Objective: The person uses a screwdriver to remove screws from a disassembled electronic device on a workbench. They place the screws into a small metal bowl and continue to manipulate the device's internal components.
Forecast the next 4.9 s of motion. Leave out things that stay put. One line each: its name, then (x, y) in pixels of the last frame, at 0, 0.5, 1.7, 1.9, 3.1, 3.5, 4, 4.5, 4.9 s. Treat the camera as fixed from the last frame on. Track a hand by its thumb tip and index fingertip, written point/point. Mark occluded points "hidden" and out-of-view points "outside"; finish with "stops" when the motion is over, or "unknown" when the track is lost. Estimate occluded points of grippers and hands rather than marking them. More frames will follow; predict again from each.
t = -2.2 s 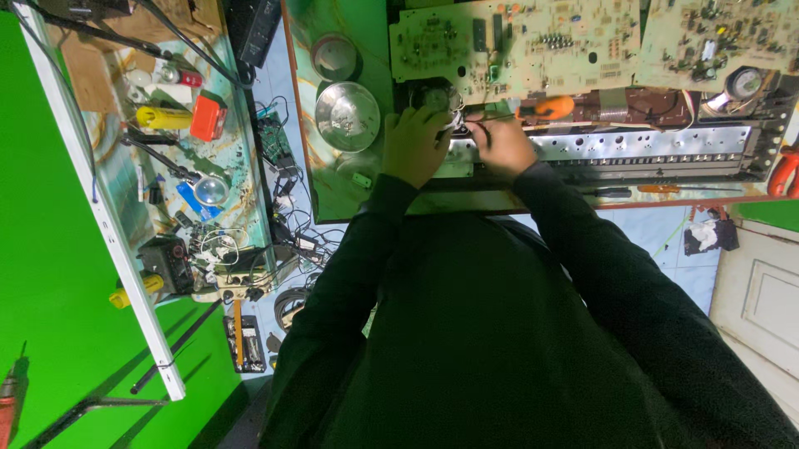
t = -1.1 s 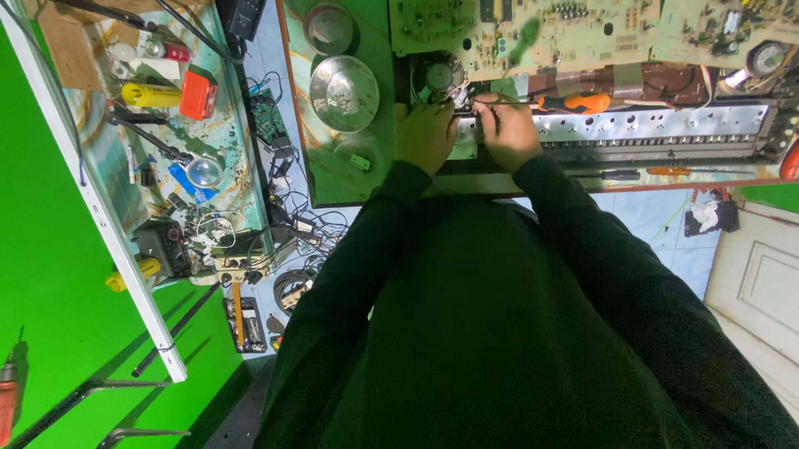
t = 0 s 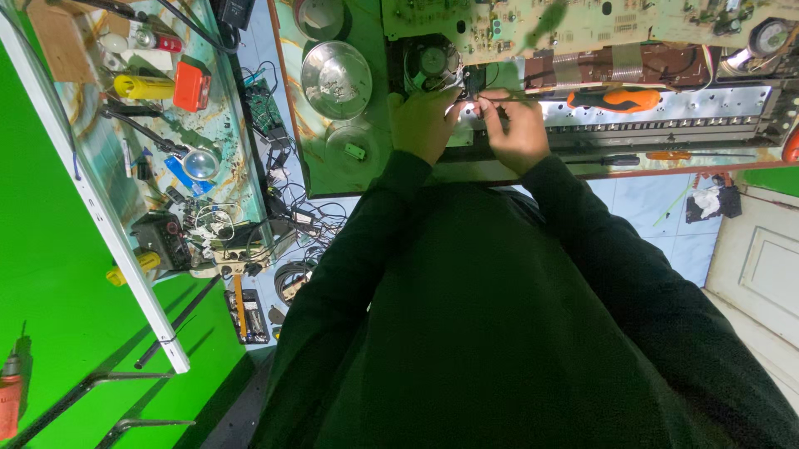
orange and black screwdriver: (568, 99) (580, 94) (562, 125) (531, 134) (462, 211) (352, 283) (241, 331) (193, 279) hidden
small screw: hidden hidden hidden hidden hidden hidden (207, 279) (209, 218) (195, 128)
left hand: (463, 104)/(457, 87) (461, 101)/(457, 94) (467, 108)/(481, 93) (459, 103)/(473, 97) (428, 131)/(476, 157) (207, 222)/(293, 187) (137, 284)/(187, 251) (174, 234)/(207, 217) (153, 143)/(190, 127)
right hand: (485, 104)/(480, 109) (487, 101)/(482, 104) (482, 106)/(466, 112) (470, 120)/(461, 141) (494, 161)/(498, 169) (355, 237)/(354, 246) (234, 290)/(228, 287) (221, 224)/(221, 218) (210, 140)/(209, 135)

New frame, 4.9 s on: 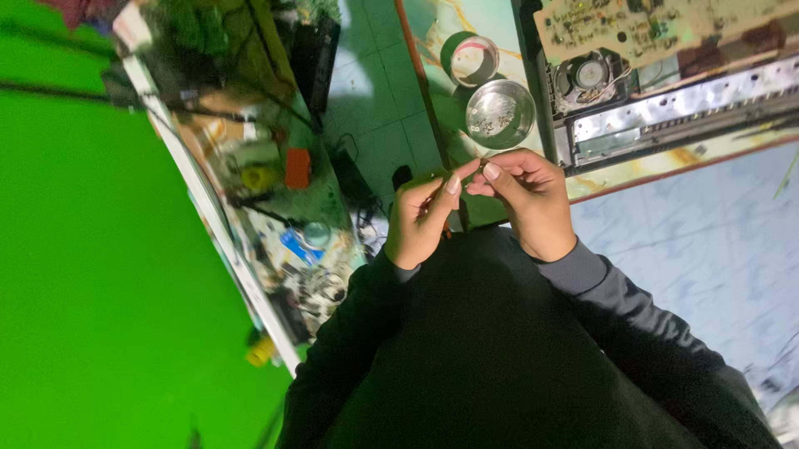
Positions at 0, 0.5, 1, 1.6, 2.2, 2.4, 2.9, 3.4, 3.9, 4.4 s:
orange and black screwdriver: hidden hidden hidden hidden hidden hidden outside outside (552, 65) (587, 176)
small screw: (482, 161) (447, 103) (460, 86) (485, 19) (490, 18) hidden hidden hidden hidden hidden
left hand: (457, 180)/(474, 161) (418, 114)/(441, 96) (435, 98)/(456, 78) (466, 9)/(486, 11) (477, 3)/(496, 6) outside/(489, 3) outside outside outside (545, 75)/(551, 89)
right hand: (493, 169)/(485, 167) (453, 119)/(450, 112) (461, 105)/(460, 95) (481, 31)/(484, 33) (488, 28)/(492, 28) (493, 42)/(496, 42) (441, 17)/(451, 5) (474, 12)/(480, 9) (537, 65)/(546, 47) (581, 170)/(574, 153)

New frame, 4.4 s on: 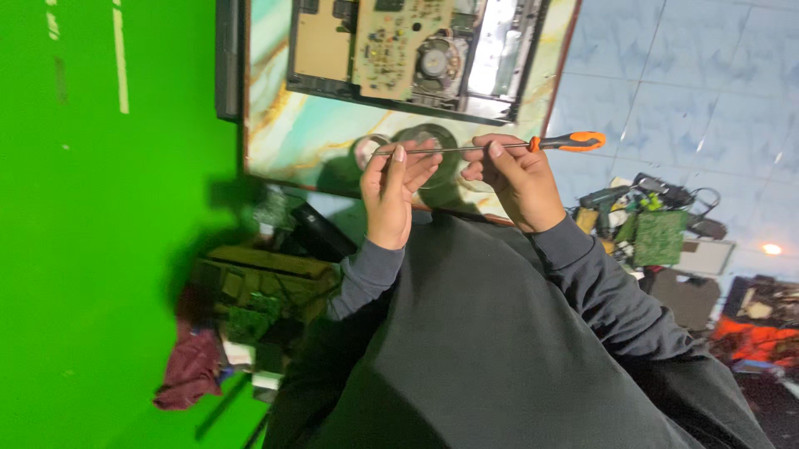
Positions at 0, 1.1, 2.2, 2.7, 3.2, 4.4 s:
orange and black screwdriver: (506, 146) (591, 86) outside outside outside outside
left hand: (397, 151)/(412, 145) (454, 158)/(461, 151) (472, 133)/(469, 127) (453, 60)/(454, 56) (433, 35)/(434, 49) (434, 34)/(440, 41)
right hand: (497, 148)/(479, 142) (521, 123)/(511, 125) (518, 76)/(506, 79) outside outside (452, 9)/(441, 11)

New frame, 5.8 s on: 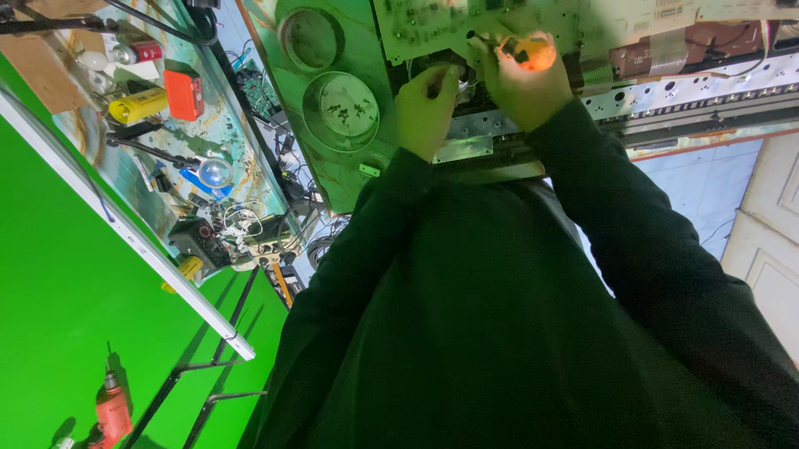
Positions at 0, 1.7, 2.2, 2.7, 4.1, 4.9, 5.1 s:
orange and black screwdriver: (512, 49) (496, 63) (501, 43) (500, 12) (555, 81) (557, 81) (510, 107)
long beige circuit board: (537, 15) (537, 15) (537, 15) (537, 15) outside outside outside
left hand: (453, 70)/(454, 69) (480, 69)/(470, 42) (492, 62)/(484, 42) (491, 39)/(492, 10) (408, 40)/(376, 11) (402, 10)/outside (399, 23)/outside
right hand: (494, 59)/(500, 53) (506, 97)/(491, 87) (507, 67)/(525, 38) (516, 23)/outside (534, 76)/(535, 67) (535, 73)/(538, 62) (494, 101)/(495, 86)

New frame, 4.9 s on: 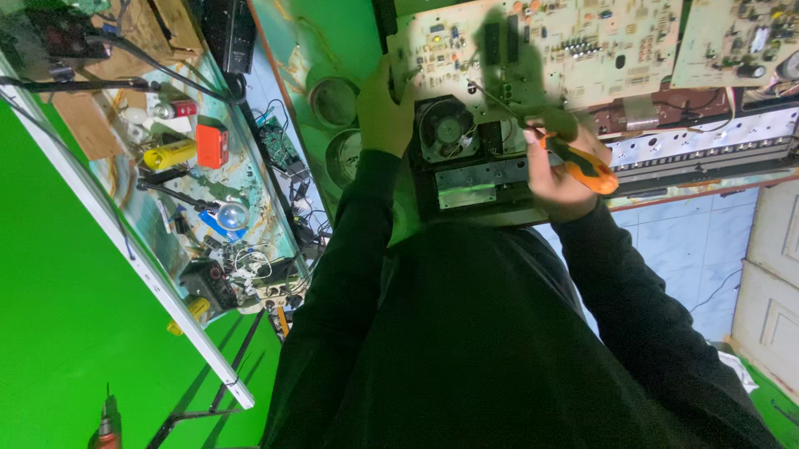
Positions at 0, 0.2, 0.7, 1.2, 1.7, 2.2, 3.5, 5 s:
orange and black screwdriver: (547, 138) (508, 160) (469, 157) (465, 158) (464, 154) (460, 147) (411, 102) (432, 104)
left hand: (413, 83)/(385, 55) (411, 93)/(388, 67) (422, 131)/(400, 114) (424, 130)/(408, 127) (423, 128)/(409, 128) (423, 127)/(409, 127) (421, 119)/(418, 99) (427, 119)/(431, 87)
right hand: (528, 133)/(530, 123) (493, 155)/(495, 142) (458, 156)/(456, 146) (459, 154)/(455, 141) (456, 153)/(454, 142) (450, 145)/(452, 139) (404, 112)/(404, 81) (417, 115)/(421, 98)

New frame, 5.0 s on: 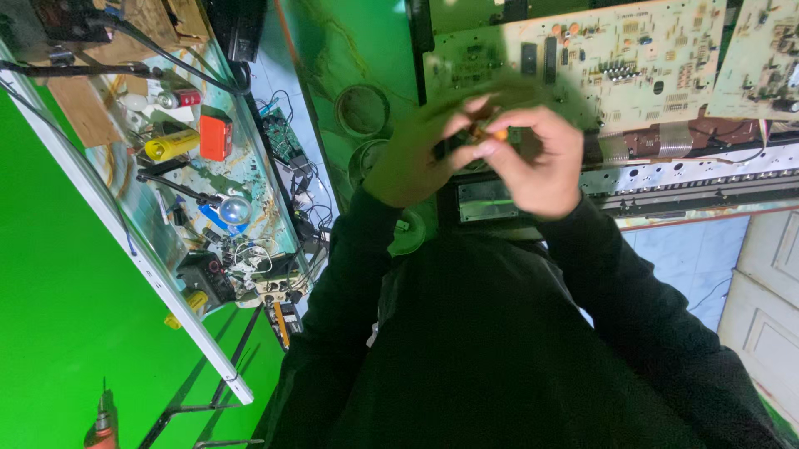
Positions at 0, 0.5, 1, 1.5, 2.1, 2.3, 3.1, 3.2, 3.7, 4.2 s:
orange and black screwdriver: (487, 132) (465, 138) (475, 128) (468, 136) (473, 149) (469, 135) (465, 125) (474, 141) (472, 122) (473, 119)
left hand: (478, 145)/(482, 111) (469, 149)/(462, 124) (475, 143)/(472, 120) (471, 148)/(473, 111) (474, 157)/(476, 128) (470, 149)/(472, 123) (472, 140)/(460, 110) (475, 146)/(466, 106) (476, 141)/(467, 107) (474, 141)/(471, 114)
right hand: (475, 147)/(480, 129) (464, 150)/(468, 130) (474, 141)/(483, 126) (472, 149)/(483, 131) (471, 159)/(477, 142) (479, 149)/(482, 132) (472, 143)/(466, 132) (462, 143)/(463, 130) (477, 131)/(474, 116) (474, 140)/(475, 119)

